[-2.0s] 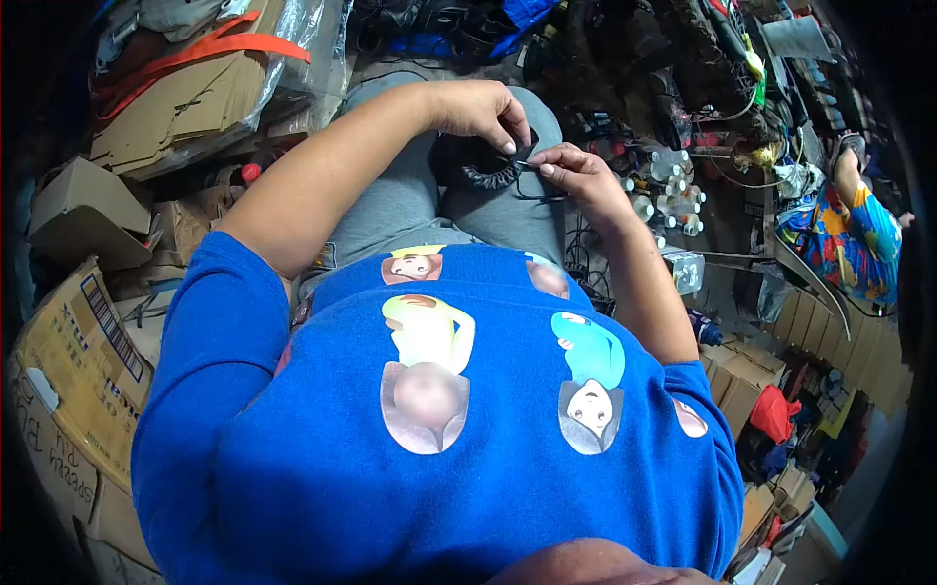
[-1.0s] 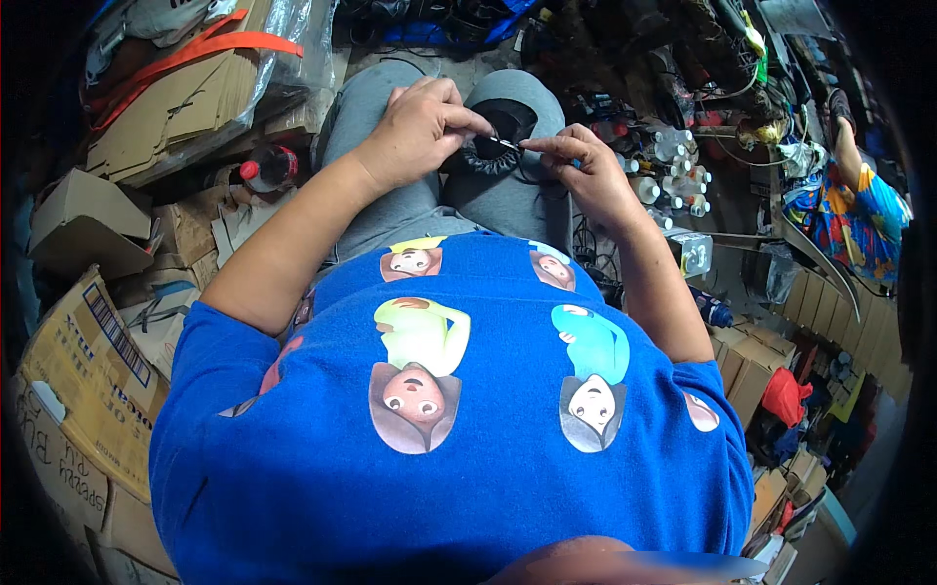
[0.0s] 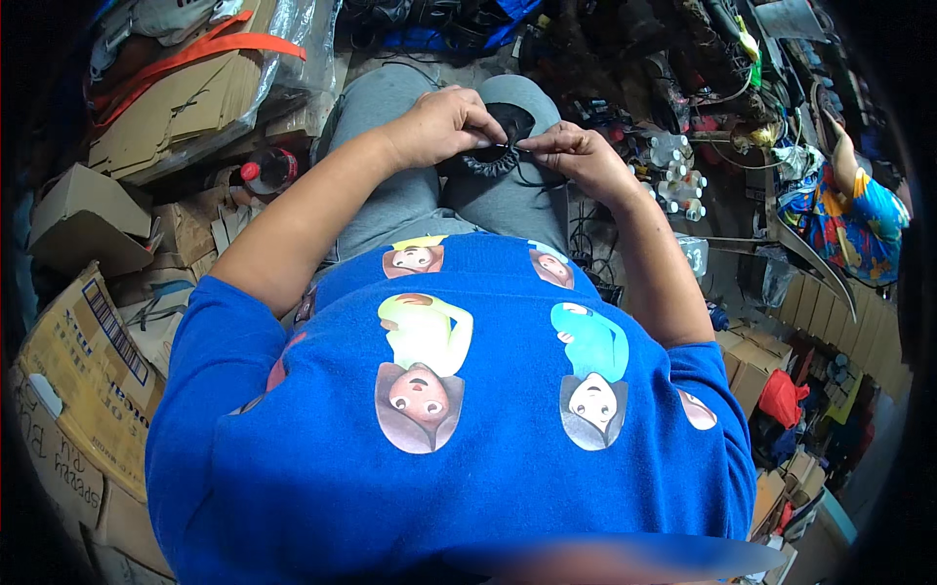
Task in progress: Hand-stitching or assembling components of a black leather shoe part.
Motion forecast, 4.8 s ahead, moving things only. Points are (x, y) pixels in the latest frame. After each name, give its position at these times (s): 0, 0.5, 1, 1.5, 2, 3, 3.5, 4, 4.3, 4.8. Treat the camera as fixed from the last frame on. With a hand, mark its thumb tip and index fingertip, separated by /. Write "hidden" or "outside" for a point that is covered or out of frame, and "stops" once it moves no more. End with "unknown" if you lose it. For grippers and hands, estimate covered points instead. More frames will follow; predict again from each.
black leather shoe upper: (495, 143) (500, 138) (494, 137) (500, 137) (484, 135) (473, 142) (483, 137) (483, 137) (483, 142) (481, 149)
black stitching thread: (537, 183) (537, 175) (536, 165) (550, 140) (520, 152) (418, 142) (512, 179) (462, 127) (536, 145) (541, 153)
steel sewing needle: hidden (515, 142) (489, 140) hidden hidden hidden hidden hidden hidden hidden
steel sewing needle: (509, 145) (520, 144) (531, 142) (589, 109) hidden hidden hidden hidden hidden hidden
left hand: (482, 144)/(500, 137) (487, 144)/(491, 132) (473, 138)/(467, 130) (492, 140)/(498, 137) (453, 143)/(468, 138) (378, 147)/(388, 139) (435, 165)/(428, 170) unknown
right hand: (539, 161)/(520, 144) (532, 150)/(525, 133) (544, 145)/(550, 143) (591, 120)/(593, 118) (541, 144)/(526, 140) (511, 130)/(521, 123) (534, 139)/(525, 150) (707, 237)/(712, 233) (565, 150)/(557, 134) (544, 147)/(532, 136)

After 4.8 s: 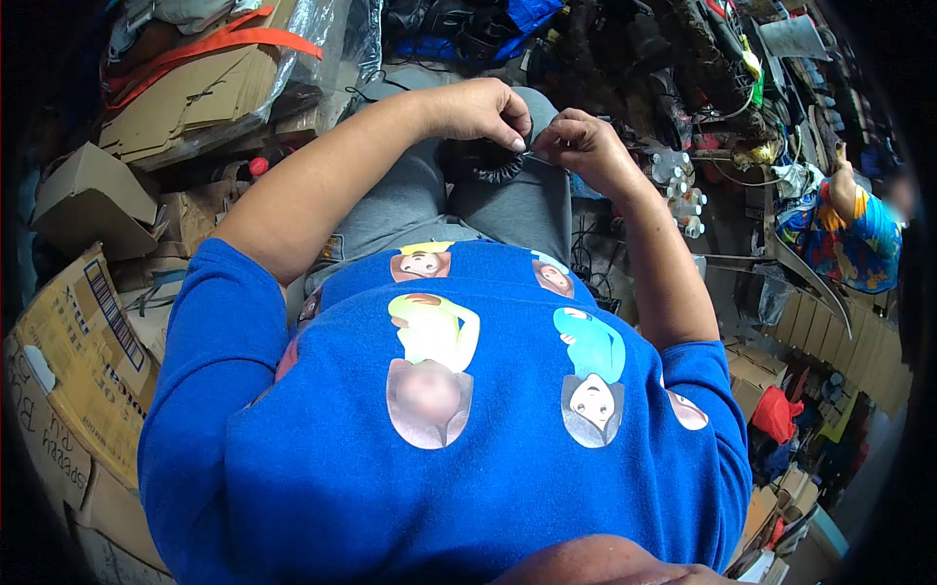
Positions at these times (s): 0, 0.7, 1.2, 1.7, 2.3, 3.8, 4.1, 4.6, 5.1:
black stitching thread: (546, 164) (540, 173) (535, 180) (540, 180) (488, 149) (398, 94) (398, 94) (555, 159) (540, 168)
steel sewing needle: hidden (519, 159) hidden hidden hidden hidden hidden (583, 161) (537, 165)
left hand: (519, 151)/(515, 143) (507, 154)/(526, 154) (501, 155)/(526, 157) (496, 148)/(512, 143) (434, 145)/(446, 122) (498, 152)/(503, 139) (534, 152)/(524, 141) (527, 143)/(526, 137) (511, 149)/(529, 146)
right hand: (549, 159)/(538, 146) (540, 180)/(533, 164) (549, 161)/(532, 160) (543, 156)/(541, 152) (539, 175)/(546, 167) (528, 135)/(549, 137) (539, 176)/(559, 189) (585, 180)/(596, 197) (563, 182)/(548, 165)

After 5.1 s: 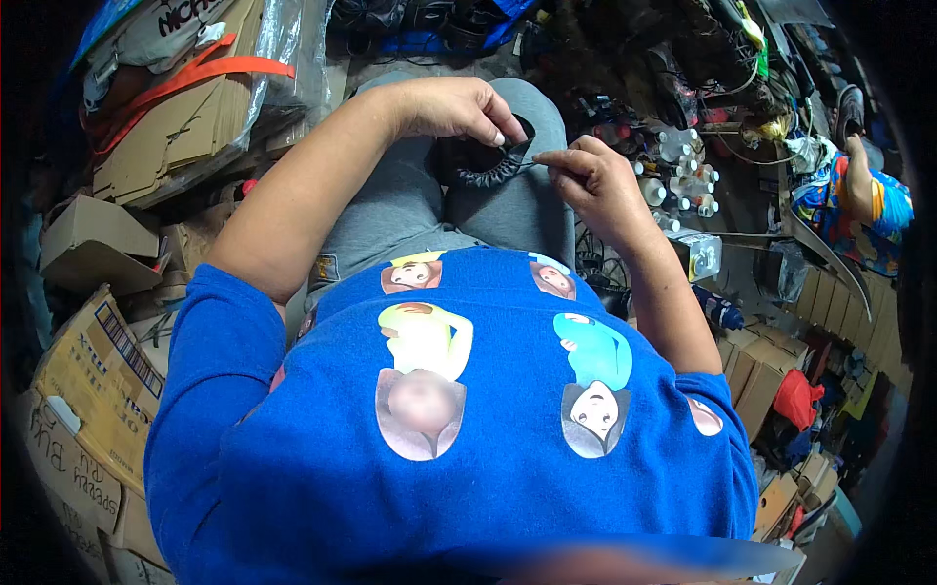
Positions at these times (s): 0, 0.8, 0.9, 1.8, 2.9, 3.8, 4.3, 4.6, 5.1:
black stitching thread: (531, 165) hidden hidden (439, 123) (351, 125) (369, 112) (375, 110) (371, 111) (363, 112)
left hand: (499, 148)/(520, 141) (516, 143)/(526, 137) (516, 143)/(525, 137) (358, 106)/(338, 109) (469, 145)/(490, 138) (483, 147)/(504, 140) (501, 151)/(499, 138) (498, 132)/(490, 128) (481, 131)/(475, 130)
right hand: (557, 178)/(540, 161) (548, 162)/(534, 156) (547, 161)/(533, 155) (516, 137)/(528, 128) (558, 159)/(531, 147) (546, 168)/(526, 149) (531, 160)/(523, 142) stops

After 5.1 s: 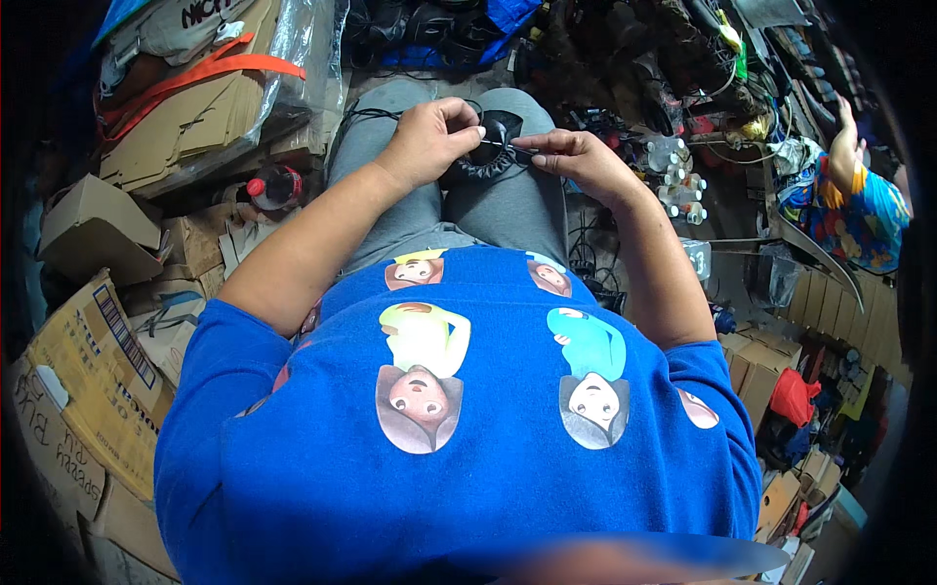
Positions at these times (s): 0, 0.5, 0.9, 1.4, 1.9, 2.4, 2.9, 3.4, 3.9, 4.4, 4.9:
black leather shoe upper: (490, 149) (494, 146) (494, 151) (497, 141) (498, 141) (473, 138) (473, 138) (473, 138) (479, 158) stops
black stitching thread: (370, 114) (378, 115) (382, 113) (385, 114) (528, 148) (462, 150) (451, 129) (454, 139) (535, 147) (554, 183) (376, 92)
steel sewing needle: (493, 143) (497, 145) (514, 147) (536, 149) hidden hidden hidden hidden hidden hidden hidden
steel sewing needle: (520, 151) (522, 149) (511, 148) (496, 148) hidden hidden hidden hidden hidden hidden hidden
left hand: (480, 135)/(474, 134) (485, 152)/(494, 137) (498, 155)/(497, 146) (481, 145)/(483, 138) (481, 148)/(487, 145) (341, 159)/(354, 150) (442, 185)/(441, 195) (76, 199)/(68, 197) (504, 141)/(502, 124) (507, 144)/(508, 140) (499, 151)/(515, 145)
right hand: (533, 163)/(515, 144) (528, 161)/(517, 142) (518, 154)/(521, 151) (543, 173)/(544, 168) (563, 134)/(563, 127) (585, 160)/(587, 157) (531, 134)/(514, 136) (724, 232)/(725, 225) (543, 137)/(533, 128) (534, 158)/(529, 147) (545, 165)/(525, 157)

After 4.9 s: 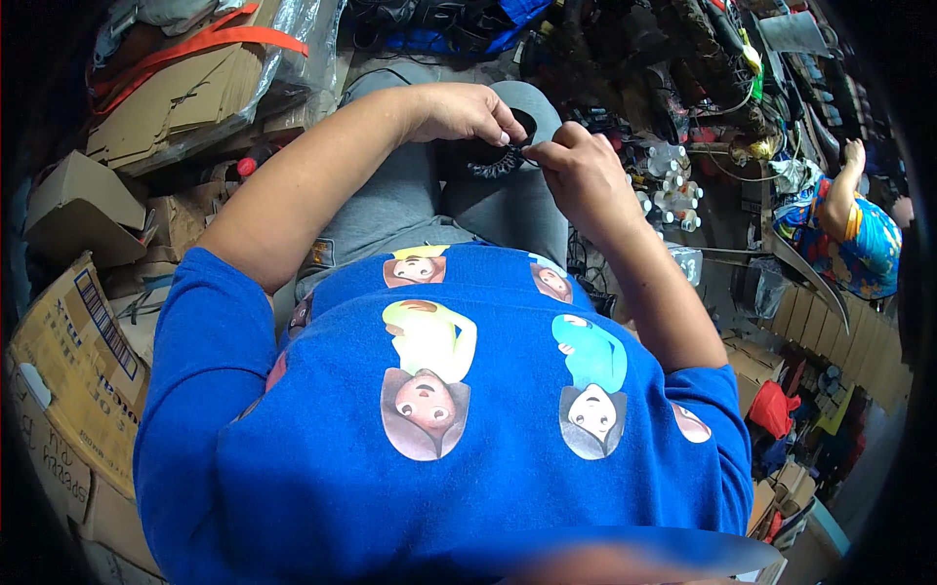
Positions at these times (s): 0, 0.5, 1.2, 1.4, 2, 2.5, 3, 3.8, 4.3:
black stitching thread: (381, 75) (537, 153) (476, 111) (555, 142) (429, 129) (350, 110) (350, 110) (561, 205) (548, 213)
left hand: (506, 146)/(522, 140) (496, 135)/(506, 133) (427, 76)/(431, 69) (467, 43)/(484, 77) (371, 80)/(374, 58) (473, 177)/(486, 158) (520, 141)/(514, 127) (506, 138)/(518, 134) (503, 138)/(517, 136)
right hand: (553, 164)/(533, 154) (542, 136)/(539, 132) (565, 112)/(562, 110) (612, 93)/(593, 107) (599, 132)/(599, 93) (525, 146)/(541, 147) (529, 165)/(543, 183) (553, 164)/(542, 151) (543, 168)/(534, 153)

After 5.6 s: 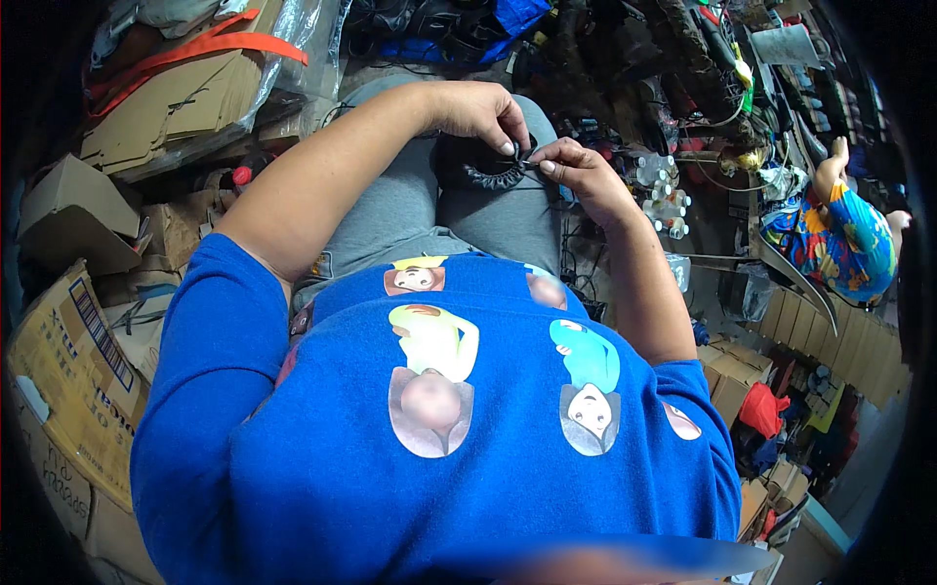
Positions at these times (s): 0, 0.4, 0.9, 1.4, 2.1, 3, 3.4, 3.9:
black stitching thread: (561, 203) (560, 204) (557, 219) (350, 129) (354, 127) (371, 124) (382, 117) (531, 171)
left hand: (507, 155)/(524, 150) (508, 154)/(524, 149) (506, 154)/(521, 145) (462, 163)/(480, 151) (474, 156)/(489, 154) (482, 160)/(492, 147) (499, 158)/(501, 151) (481, 157)/(480, 150)
right hand: (541, 168)/(531, 163) (539, 167)/(530, 163) (528, 169)/(526, 156) (538, 193)/(523, 172) (549, 181)/(523, 164) (528, 179)/(520, 155) (520, 166)/(522, 159) (547, 190)/(548, 182)

